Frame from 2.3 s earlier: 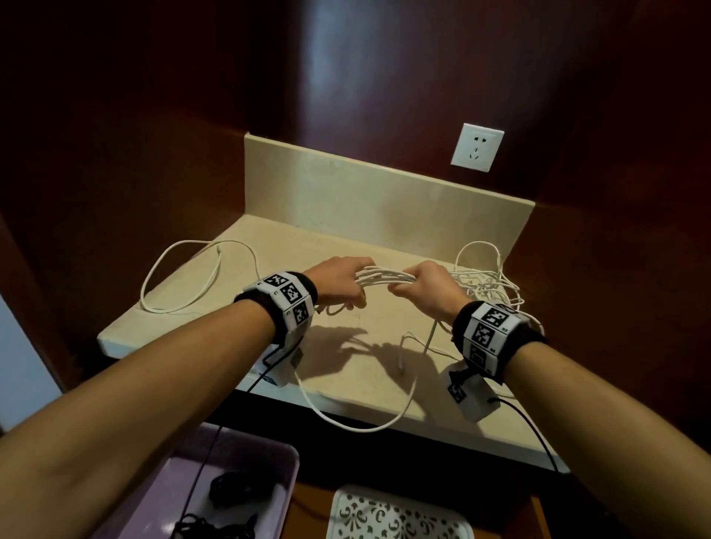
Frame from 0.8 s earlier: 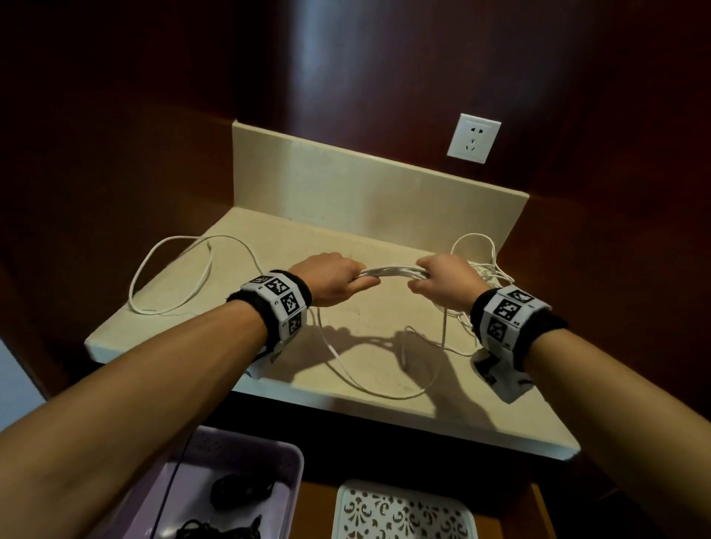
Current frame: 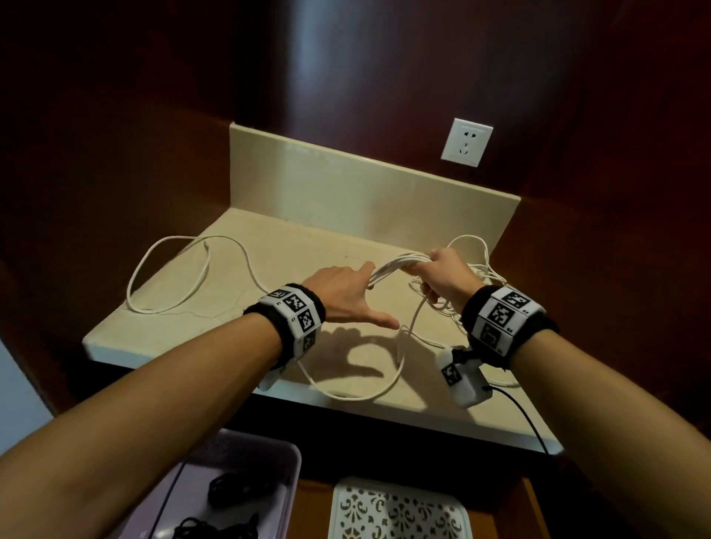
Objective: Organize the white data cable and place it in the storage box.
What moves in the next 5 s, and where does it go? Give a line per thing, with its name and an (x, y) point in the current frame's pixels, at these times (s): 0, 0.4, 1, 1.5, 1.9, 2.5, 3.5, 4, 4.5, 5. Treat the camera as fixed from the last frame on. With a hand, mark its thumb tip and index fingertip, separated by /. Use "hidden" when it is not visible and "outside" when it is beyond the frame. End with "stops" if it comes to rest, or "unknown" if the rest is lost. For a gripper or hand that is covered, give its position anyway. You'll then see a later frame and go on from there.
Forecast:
white data cable: (397, 263) (393, 274) (387, 298) (383, 318) (387, 320) (385, 315) (387, 286) (378, 280) (364, 279) (367, 277)
left hand: (397, 323)/(369, 281) (386, 319)/(356, 295) (375, 373)/(365, 322) (364, 409)/(359, 343) (359, 374)/(356, 341) (358, 317)/(337, 319) (370, 278)/(359, 276) (360, 279)/(342, 282) (351, 282)/(340, 279) (349, 279)/(343, 282)
right hand: (403, 266)/(413, 276) (403, 273)/(420, 289) (403, 301)/(408, 301) (404, 314)/(403, 316) (409, 319)/(412, 319) (393, 339)/(399, 331) (390, 305)/(386, 310) (380, 292)/(395, 303) (374, 284)/(370, 290) (378, 287)/(371, 290)

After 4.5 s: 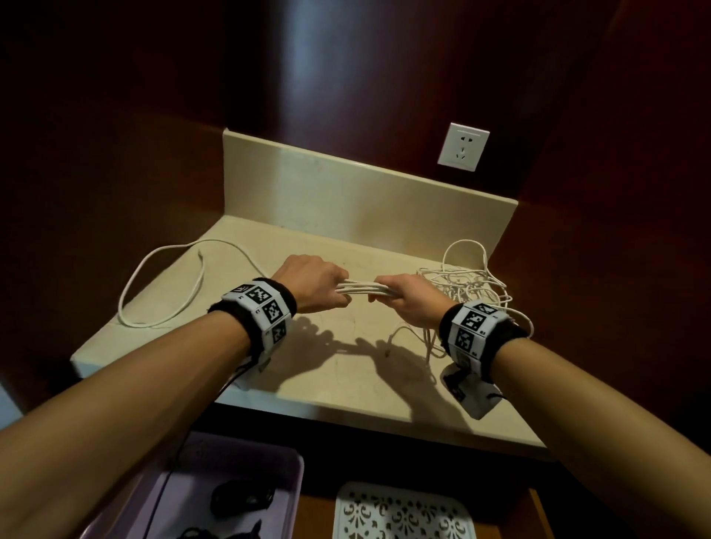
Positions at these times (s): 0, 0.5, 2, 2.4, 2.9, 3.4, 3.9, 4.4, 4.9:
white data cable: (363, 288) (367, 286) (336, 278) (341, 284) (343, 274) (353, 286) (354, 289) (354, 294) (359, 274)
left hand: (350, 291)/(339, 289) (348, 289)/(342, 291) (311, 275)/(301, 280) (320, 299)/(321, 285) (331, 291)/(326, 293) (334, 285)/(323, 285) (333, 291)/(321, 292) (334, 295)/(324, 295) (339, 280)/(324, 282)
right hand: (374, 293)/(369, 299) (378, 296)/(371, 299) (343, 304)/(349, 308) (343, 294)/(349, 302) (348, 289)/(343, 289) (374, 312)/(375, 306) (377, 306)/(379, 294) (376, 303)/(389, 314) (369, 284)/(396, 299)

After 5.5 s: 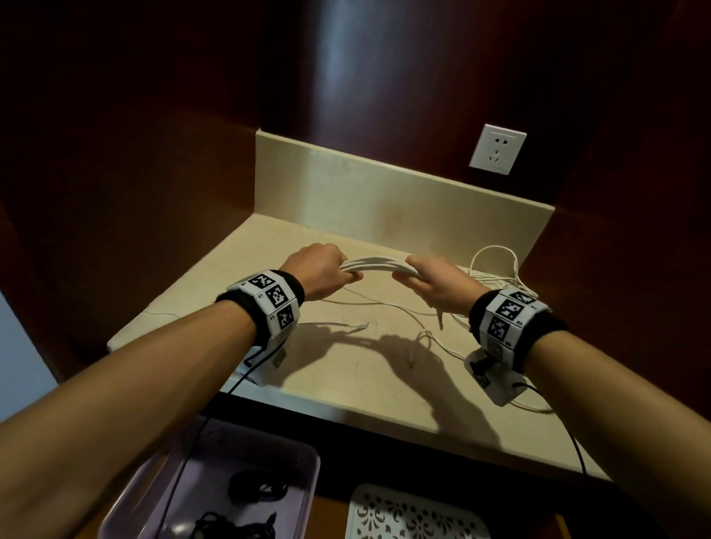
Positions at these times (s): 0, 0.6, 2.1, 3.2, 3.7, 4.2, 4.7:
white data cable: (378, 264) (406, 286) (404, 284) (406, 282) (408, 278) (408, 292) (405, 282)
left hand: (362, 271)/(345, 283) (383, 298)/(369, 298) (371, 306)/(366, 306) (394, 288)/(372, 292) (388, 280)/(375, 285) (424, 324)/(396, 285) (402, 321)/(389, 293)
right hand: (392, 273)/(402, 283) (418, 299)/(435, 310) (421, 299)/(424, 294) (422, 290)/(432, 285) (421, 287)/(436, 298) (422, 280)/(414, 294) (417, 277)/(403, 291)

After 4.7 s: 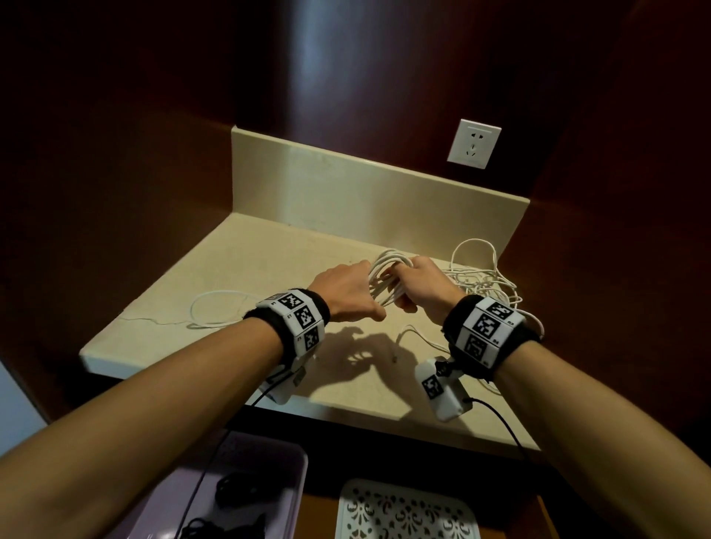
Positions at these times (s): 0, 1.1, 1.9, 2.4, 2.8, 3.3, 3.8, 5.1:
white data cable: (387, 277) (381, 285) (385, 278) (380, 273) (384, 270) (403, 274) (392, 258) (357, 249)
left hand: (384, 315)/(371, 288) (374, 312)/(356, 304) (376, 287)/(373, 268) (377, 290)/(371, 275) (376, 288)/(373, 288) (403, 292)/(393, 279) (377, 278)/(377, 278) (344, 266)/(339, 264)
right hand: (398, 272)/(384, 286) (404, 300)/(383, 250) (406, 283)/(416, 288) (400, 279)/(403, 283) (401, 274)/(402, 280) (422, 280)/(421, 286) (388, 278)/(403, 234) (371, 267)/(383, 277)

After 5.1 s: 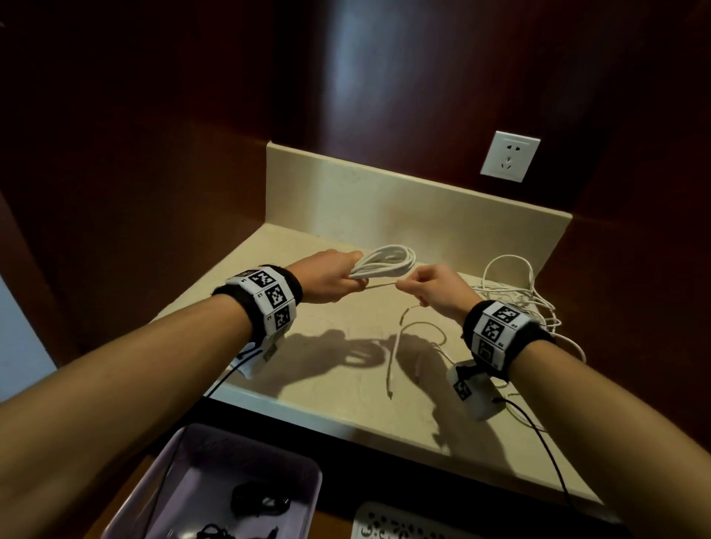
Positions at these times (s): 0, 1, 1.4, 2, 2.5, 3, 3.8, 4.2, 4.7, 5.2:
white data cable: (380, 263) (383, 275) (386, 267) (395, 275) (398, 293) (392, 304) (395, 256) (393, 267) (396, 324) (388, 272)
left hand: (365, 280)/(361, 278) (371, 291)/(367, 280) (366, 287)/(368, 287) (398, 297)/(386, 294) (389, 303)/(380, 304) (379, 315)/(369, 300) (391, 260)/(392, 254) (390, 269)/(379, 266) (384, 317)/(383, 310) (382, 269)/(386, 268)
right hand: (394, 283)/(406, 293) (389, 279)/(394, 289) (384, 293)/(386, 315) (384, 296)/(384, 298) (408, 310)/(422, 327) (414, 277)/(412, 297) (385, 282)/(376, 293) (377, 298)/(365, 307) (408, 302)/(425, 319) (400, 285)/(391, 299)

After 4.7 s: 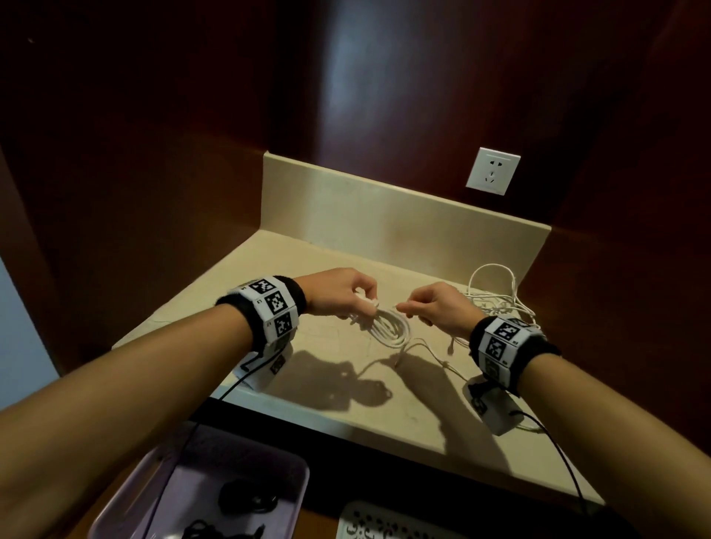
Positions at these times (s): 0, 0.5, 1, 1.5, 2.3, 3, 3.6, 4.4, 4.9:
white data cable: (383, 323) (376, 275) (376, 267) (373, 283) (363, 311) (365, 314) (372, 299) stops
left hand: (372, 316)/(370, 310) (371, 272)/(375, 272) (382, 262)/(370, 265) (357, 274)/(360, 277) (357, 301)/(351, 304) (362, 305)/(357, 305) (365, 293)/(360, 289) (365, 292)/(362, 287) (359, 288)/(359, 287)
right hand: (395, 304)/(410, 319) (387, 287)/(378, 301) (368, 289)/(359, 299) (386, 313)/(391, 328) (383, 297)/(371, 293) (378, 307)/(384, 313) (376, 299)/(383, 314) (381, 297)/(384, 311) (404, 306)/(402, 314)

